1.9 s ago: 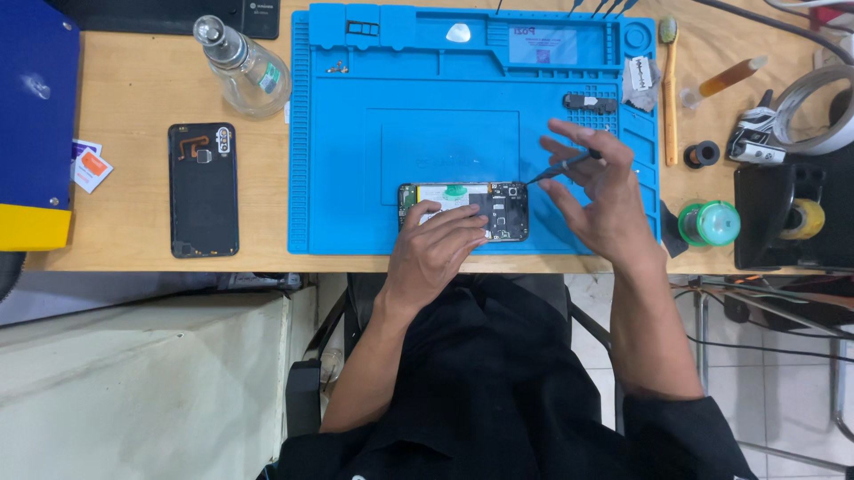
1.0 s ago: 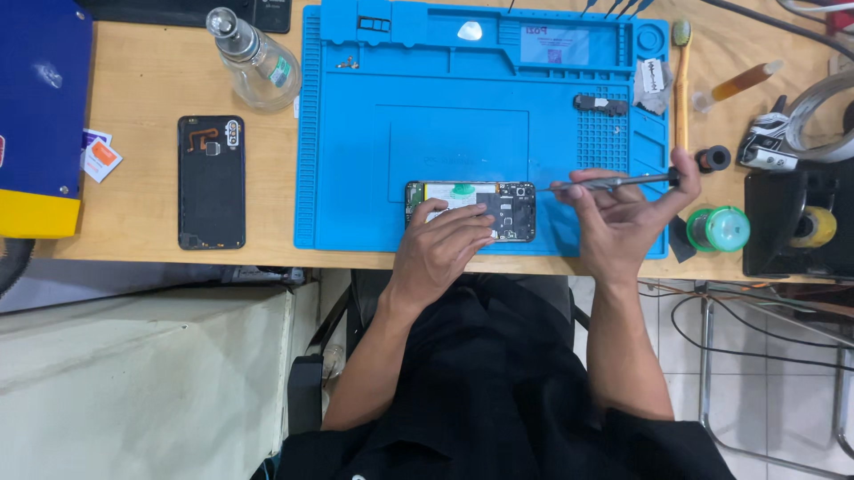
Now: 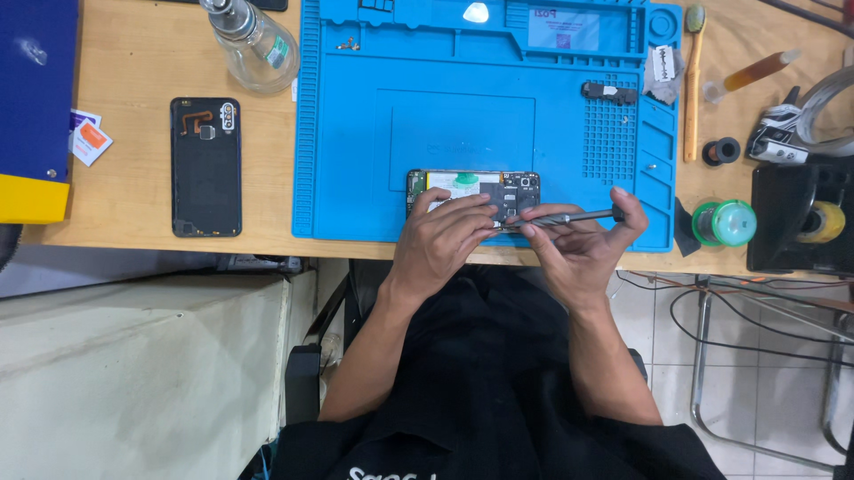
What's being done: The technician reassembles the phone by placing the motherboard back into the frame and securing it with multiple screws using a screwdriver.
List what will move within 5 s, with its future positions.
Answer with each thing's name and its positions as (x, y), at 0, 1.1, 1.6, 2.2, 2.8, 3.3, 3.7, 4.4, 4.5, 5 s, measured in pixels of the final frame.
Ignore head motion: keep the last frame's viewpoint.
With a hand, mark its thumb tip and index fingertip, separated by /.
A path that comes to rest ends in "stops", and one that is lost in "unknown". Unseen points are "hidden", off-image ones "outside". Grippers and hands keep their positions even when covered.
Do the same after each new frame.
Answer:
precision screwdriver with silver shaft and black cap: (563, 219) (604, 204) (596, 204) (578, 194) (573, 198) (558, 201) (527, 193) (522, 192) (526, 194) (535, 197)
left hand: (494, 230)/(494, 223) (518, 217)/(513, 200) (513, 214)/(515, 208) (493, 214)/(493, 210) stops
right hand: (530, 226)/(615, 185) (573, 199)/(676, 177) (564, 201)/(665, 175) (543, 195)/(631, 163) (541, 199)/(624, 168) (533, 204)/(597, 172) (518, 200)/(516, 163) (514, 202)/(526, 157) (516, 203)/(520, 160) (520, 206)/(531, 158)

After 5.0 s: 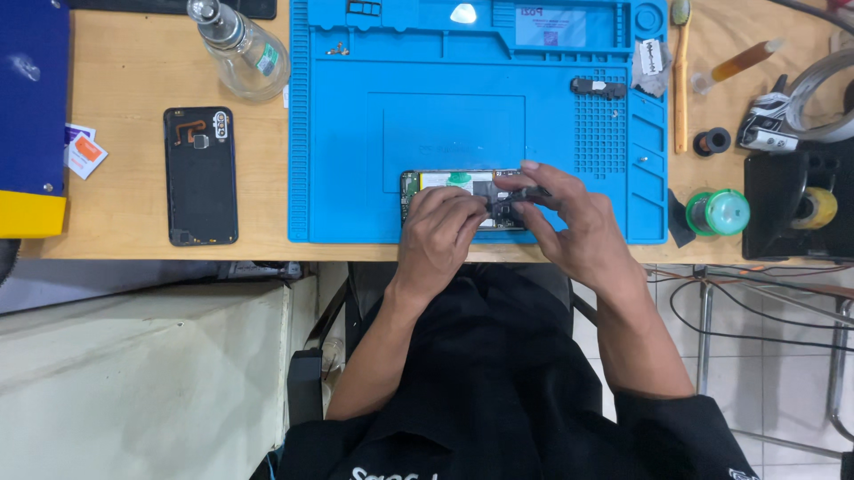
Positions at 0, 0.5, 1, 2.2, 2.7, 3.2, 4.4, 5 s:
precision screwdriver with silver shaft and black cap: (524, 195) (526, 193) (538, 191) (550, 205) (586, 171) (568, 159) (518, 155) (513, 156)
left hand: (485, 213)/(485, 208) (487, 211)/(485, 206) (488, 212)/(486, 207) (486, 215)/(479, 214) (505, 229)/(489, 203) stops
right hand: (511, 204)/(518, 157) (511, 204)/(532, 155) (523, 200)/(574, 150) (523, 214)/(606, 169) (554, 172)/(646, 140) (540, 162)/(626, 124) (505, 165)/(514, 108) (509, 169)/(509, 113)

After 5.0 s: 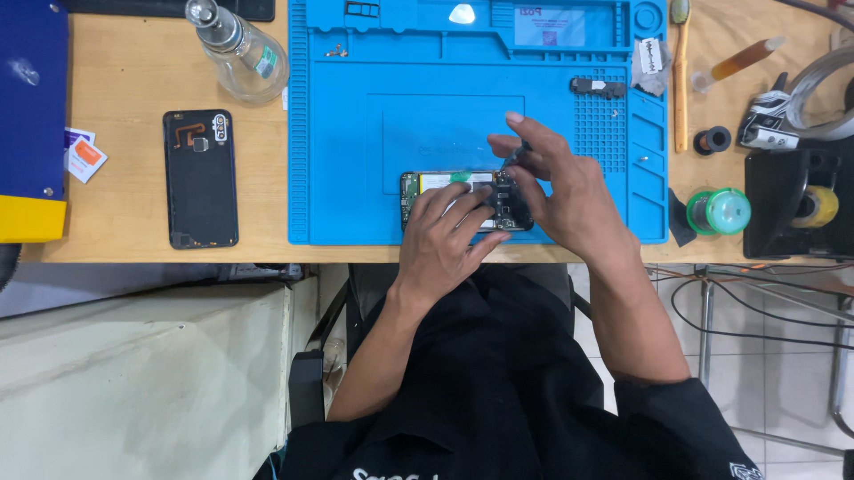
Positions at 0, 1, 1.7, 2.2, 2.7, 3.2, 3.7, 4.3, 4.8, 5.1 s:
precision screwdriver with silver shaft and black cap: (512, 157) (514, 155) (527, 151) (527, 156) (524, 155) (526, 155) (520, 156) (713, 210) (681, 156) (678, 152)
right hand: (509, 170)/(508, 115) (507, 166)/(513, 108) (505, 161)/(536, 103) (505, 168)/(529, 117) (508, 165)/(528, 110) (511, 165)/(536, 110) (502, 167)/(528, 110) (698, 191)/(755, 223) (678, 164)/(682, 202) (676, 156)/(679, 195)

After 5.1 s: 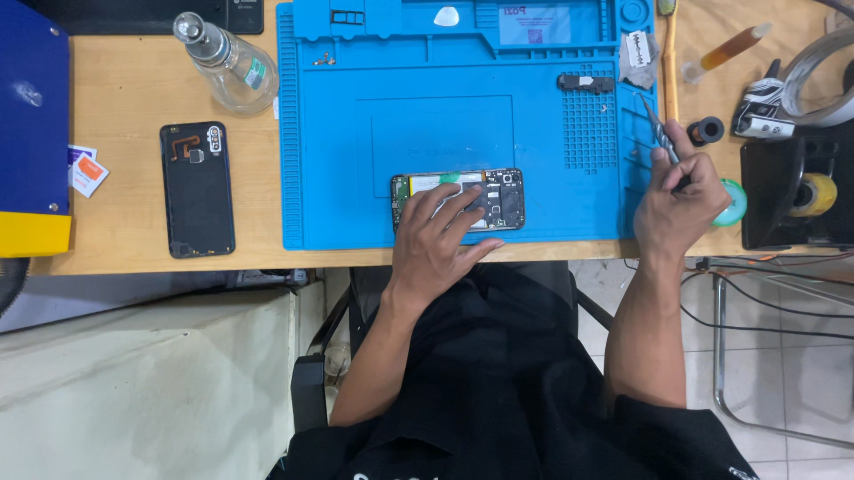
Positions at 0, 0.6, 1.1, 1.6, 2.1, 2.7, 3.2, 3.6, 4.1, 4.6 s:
precision screwdriver with silver shaft and black cap: (664, 143) (660, 163) (554, 213) (553, 215) (552, 218) (592, 217) (587, 221) (589, 221) (583, 229) (534, 225)
left hand: (502, 242)/(480, 214) (502, 242)/(480, 211) (492, 236)/(480, 213) (481, 226)/(480, 219) (482, 224)/(481, 221) (490, 236)/(488, 233) stops
right hand: (663, 147)/(667, 186) (655, 161)/(696, 173) (557, 216)/(596, 187) (557, 215)/(591, 198) (557, 217)/(591, 198) (586, 214)/(644, 194) (581, 218)/(634, 195) (583, 217)/(632, 200) (565, 228)/(609, 214) (527, 235)/(530, 206)

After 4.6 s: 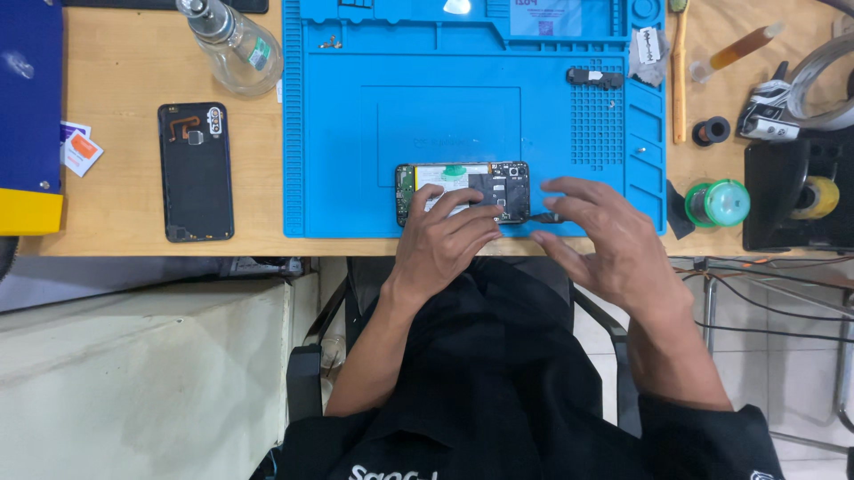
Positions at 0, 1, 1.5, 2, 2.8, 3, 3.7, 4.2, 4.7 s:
precision screwdriver with silver shaft and black cap: (544, 219) (554, 222) (549, 217) (549, 214) (578, 208) (572, 227) (554, 225) (579, 204) (572, 153)
left hand: (501, 229)/(498, 226) (504, 232)/(494, 230) (504, 231)/(491, 231) (506, 235)/(492, 232) (502, 234)/(491, 231) (499, 235)/(490, 231) (495, 234)/(486, 232) (508, 245)/(486, 213) (517, 241)/(486, 199)
right hand: (536, 229)/(542, 199) (545, 229)/(537, 192) (537, 223)/(535, 181) (533, 222)/(536, 175) (540, 219)/(616, 172) (537, 233)/(633, 188) (522, 235)/(604, 192) (546, 207)/(630, 171) (549, 160)/(611, 119)

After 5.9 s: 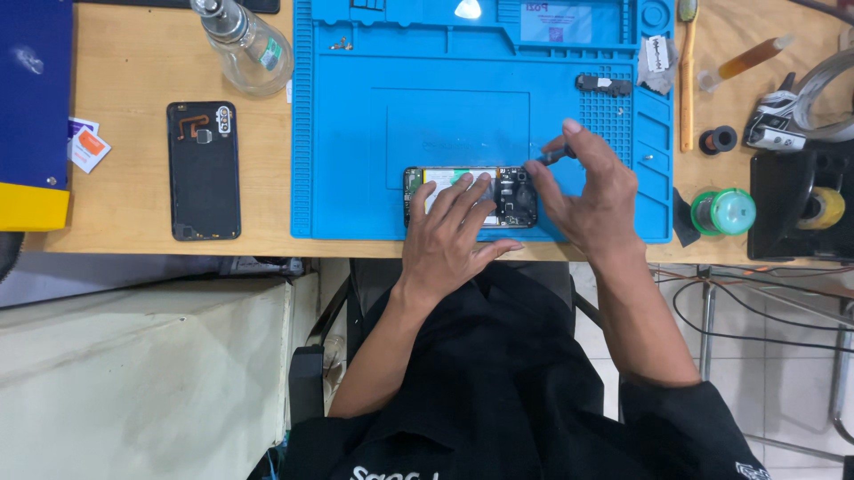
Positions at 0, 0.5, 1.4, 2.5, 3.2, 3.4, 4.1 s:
left hand: (522, 245)/(493, 207) (507, 255)/(490, 208) stops
right hand: (535, 163)/(570, 121) (543, 161)/(574, 113) (539, 157)/(569, 110) (536, 159)/(559, 109) (533, 162)/(573, 105) (536, 165)/(561, 115) outside

